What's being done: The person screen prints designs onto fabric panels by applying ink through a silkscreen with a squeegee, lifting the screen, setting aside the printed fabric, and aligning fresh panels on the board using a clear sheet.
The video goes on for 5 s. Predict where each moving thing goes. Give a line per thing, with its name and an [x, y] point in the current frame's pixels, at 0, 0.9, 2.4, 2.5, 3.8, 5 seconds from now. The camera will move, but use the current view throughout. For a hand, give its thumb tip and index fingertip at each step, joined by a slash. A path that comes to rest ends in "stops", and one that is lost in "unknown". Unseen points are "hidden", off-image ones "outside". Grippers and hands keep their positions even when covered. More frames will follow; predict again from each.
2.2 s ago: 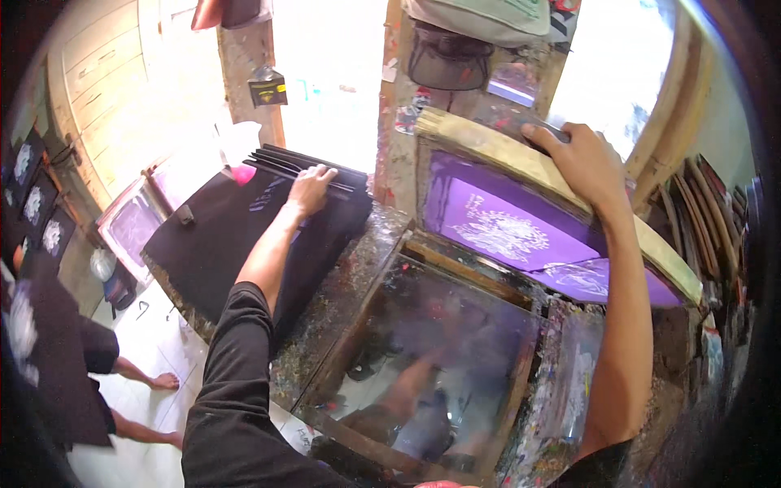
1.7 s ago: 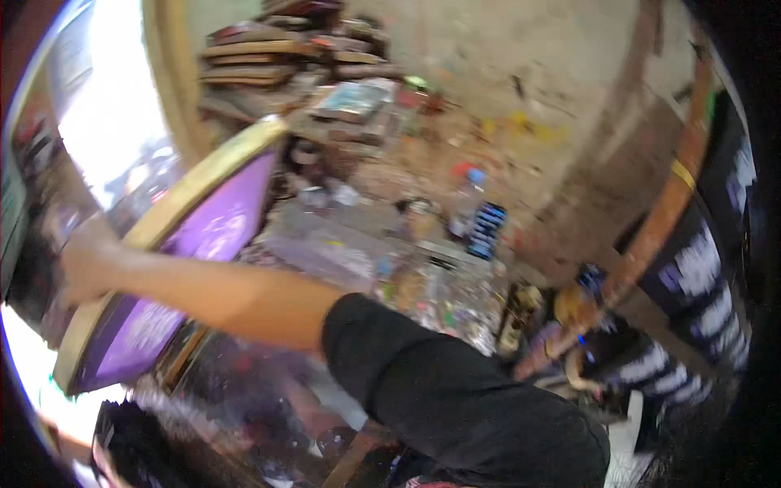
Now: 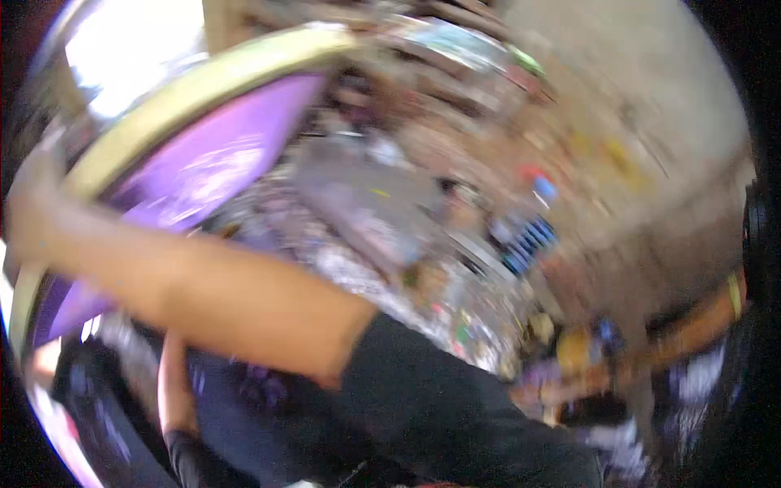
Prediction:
wooden silkscreen frame with purple mesh: hidden [99, 257] [119, 231] [119, 226] [248, 328] [242, 329]
wooden squeegee: hidden [29, 222] hidden hidden [222, 347] [273, 405]
clear alignment sheet with white design: [366, 201] [259, 303] [206, 360] stops
black fabric panel: [262, 415] [235, 367] [235, 362] [236, 361] [301, 439] [301, 439]
left hand: [194, 272]/[188, 253] [289, 391]/[266, 369] [288, 395]/[252, 372] [288, 395]/[251, 371] [260, 445]/[261, 433] [262, 444]/[280, 446]

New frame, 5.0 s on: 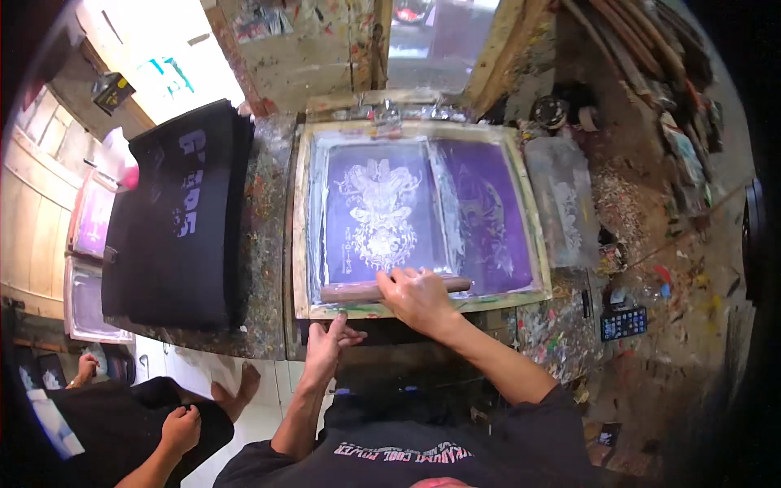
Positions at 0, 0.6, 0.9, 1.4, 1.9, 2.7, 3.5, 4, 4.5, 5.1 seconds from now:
wooden silkscreen frame with purple mesh: [419, 217] [428, 94] [428, 66] [470, 73] [480, 74] [447, 64] [449, 67] [459, 219] [429, 217] [420, 217]
wooden squeegee: [397, 289] [388, 23] outside outside outside hidden outside [408, 258] [398, 156] [418, 153]
clear alignment sheet with white design: [561, 201] [561, 201] [547, 203] [529, 205] [518, 206] [472, 199] [492, 200] [569, 202] stops
black fabric panel: [390, 332] [378, 240] [378, 232] [194, 263] [222, 255] hidden hidden hidden hidden hidden
black fabric panel: hidden hidden hidden [392, 232] [392, 232] hidden [408, 333] stops
left hand: [344, 314]/[353, 327] [336, 146]/[332, 130] [324, 140]/[320, 128] [124, 211]/[108, 201] [479, 274]/[480, 255] unknown
right hand: [384, 294]/[392, 283] [365, 31]/[433, 27] outside outside outside outside outside [400, 261]/[400, 240] [386, 163]/[394, 154] [402, 165]/[420, 149]

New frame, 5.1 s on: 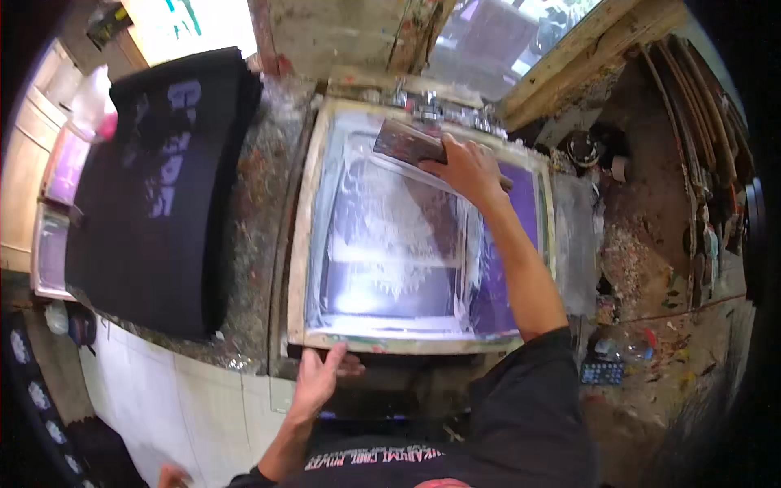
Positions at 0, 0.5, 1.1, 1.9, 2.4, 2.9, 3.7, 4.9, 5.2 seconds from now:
wooden silkscreen frame with purple mesh: [427, 229] [430, 233] [426, 234] [428, 233] [418, 229] [416, 226] [412, 223] [454, 245] [536, 135]
wooden squeegee: [439, 156] [409, 279] [406, 322] [432, 175] [390, 302] [421, 154] [381, 256] [425, 318] [524, 24]
black fabric panel: [409, 364] [409, 364] [409, 364] [409, 364] [409, 364] [409, 364] [409, 364] [409, 364] [390, 246]
left hand: [338, 341]/[338, 347] [340, 335]/[343, 341] [335, 335]/[343, 343] [341, 335]/[343, 340] [344, 334]/[349, 342] [342, 338]/[345, 341] [344, 337]/[341, 341] [335, 348]/[316, 316] [346, 137]/[346, 121]
right hand: [418, 166]/[442, 151] [395, 281]/[412, 272] [407, 312]/[414, 311] [419, 187]/[438, 172] [379, 315]/[407, 294] [407, 162]/[427, 146] [375, 262]/[386, 247] [397, 327]/[446, 304] [512, 45]/[564, 64]

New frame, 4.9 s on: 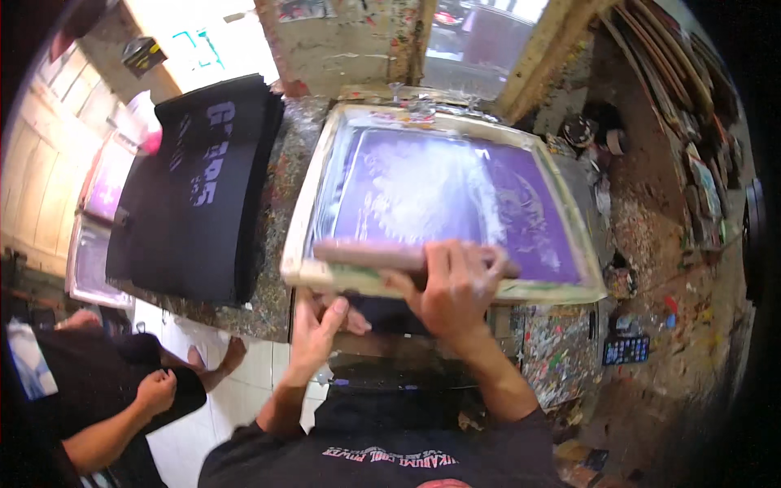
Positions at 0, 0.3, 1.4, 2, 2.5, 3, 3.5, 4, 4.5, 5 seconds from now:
wooden silkscreen frame with purple mesh: [437, 201] [457, 90] [491, 63] [484, 57] [467, 58] [468, 69] [470, 63] [488, 77] [469, 220] [437, 213]
wooden squeegee: [412, 259] [425, 20] outside outside hidden hidden hidden outside [401, 252] [409, 186]
clear alignment sheet with white design: [586, 201] [586, 201] [586, 201] [483, 203] [482, 196] [482, 196] [482, 196] [510, 207] [582, 217] [582, 217]
black fabric panel: [384, 315] [401, 226] [188, 241] [188, 241] hidden hidden hidden hidden hidden hidden
black fabric panel: hidden hidden [414, 233] [401, 223] [396, 226] [399, 257] [403, 291] [406, 327] stops
left hand: [343, 297]/[330, 274] [356, 136]/[355, 124] [347, 171]/[341, 142] [420, 273]/[408, 236] [417, 293]/[403, 255] unknown
right hand: [388, 265]/[432, 247] [412, 36]/[474, 37] outside outside outside outside outside outside [384, 259]/[401, 237] [409, 190]/[410, 188]

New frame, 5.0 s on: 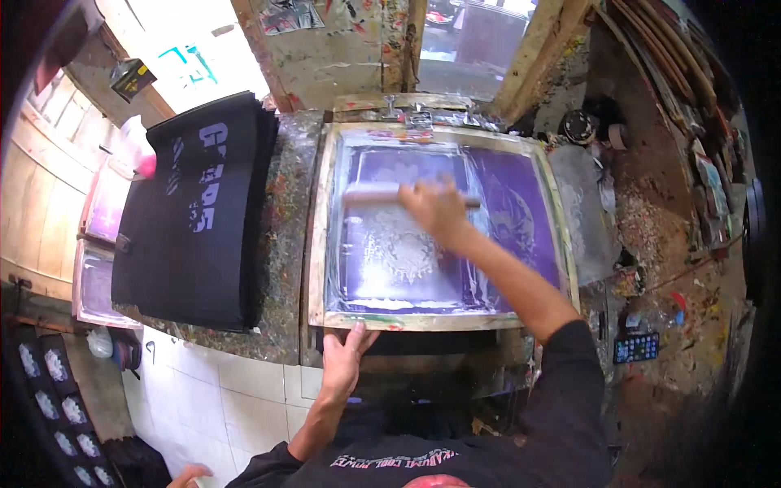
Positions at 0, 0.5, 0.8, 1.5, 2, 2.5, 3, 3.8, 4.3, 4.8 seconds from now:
wooden silkscreen frame with purple mesh: [442, 226] [434, 224] [432, 228] [473, 169] [500, 63] [503, 65] [506, 67] [476, 60] [500, 50] [526, 192]
wooden squeegee: [411, 199] [403, 141] [412, 209] [440, 105] outside outside outside hidden hidden [430, 161]
clear alignment sheet with white design: [583, 213] [583, 213] [583, 213] [583, 213] [583, 213] [583, 213] [509, 209] [488, 214] [496, 212] [593, 213]
black fabric panel: [415, 343] [415, 343] [415, 343] [415, 343] [410, 230] [309, 247] [189, 269] hidden hidden hidden
black fabric panel: hidden hidden hidden hidden hidden [407, 232] [407, 232] [408, 238] [436, 331] [436, 331]
left hand: [361, 320]/[362, 312] [362, 328]/[361, 337] [360, 329]/[363, 338] [358, 198]/[341, 169] [295, 132]/[288, 123] [402, 201]/[393, 170] [489, 299]/[484, 266] [428, 301]/[414, 260] [469, 282]/[441, 234] [327, 241]/[316, 206]
right hand: [411, 203]/[412, 201] [397, 152]/[403, 132] [397, 214]/[417, 203] [391, 125]/[463, 98] outside unknown

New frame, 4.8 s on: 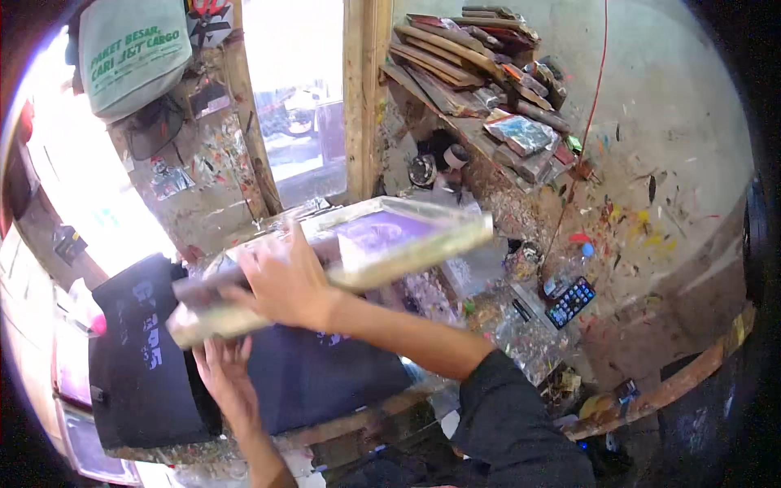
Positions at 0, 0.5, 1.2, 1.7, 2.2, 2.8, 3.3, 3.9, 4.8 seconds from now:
wooden silkscreen frame with purple mesh: [336, 262] [332, 306] [331, 314] [332, 309] [269, 228] [293, 185] [292, 180] [277, 179] [282, 184]
wooden squeegee: [256, 273] [307, 335] [278, 258] [326, 373] [237, 197] [237, 129] [235, 127] [222, 130] hidden
black fabric panel: [323, 366] [323, 366] [323, 366] [323, 366] [292, 331] [285, 326] [156, 373] [156, 373] hidden
left hand: [217, 341]/[211, 325] [287, 402]/[290, 397] [295, 412]/[309, 423] [291, 409]/[303, 418] [237, 284]/[229, 274] [173, 289]/[168, 291] [254, 352]/[240, 328] [345, 373]/[324, 351] [345, 376]/[322, 353]
right hand: [231, 292]/[248, 254] [305, 336]/[305, 329] [274, 267]/[283, 254] [319, 376]/[324, 369] [215, 220]/[255, 190] [219, 141]/[267, 124] [217, 143]/[260, 125] [203, 137]/[244, 122] [200, 126]/[209, 118]

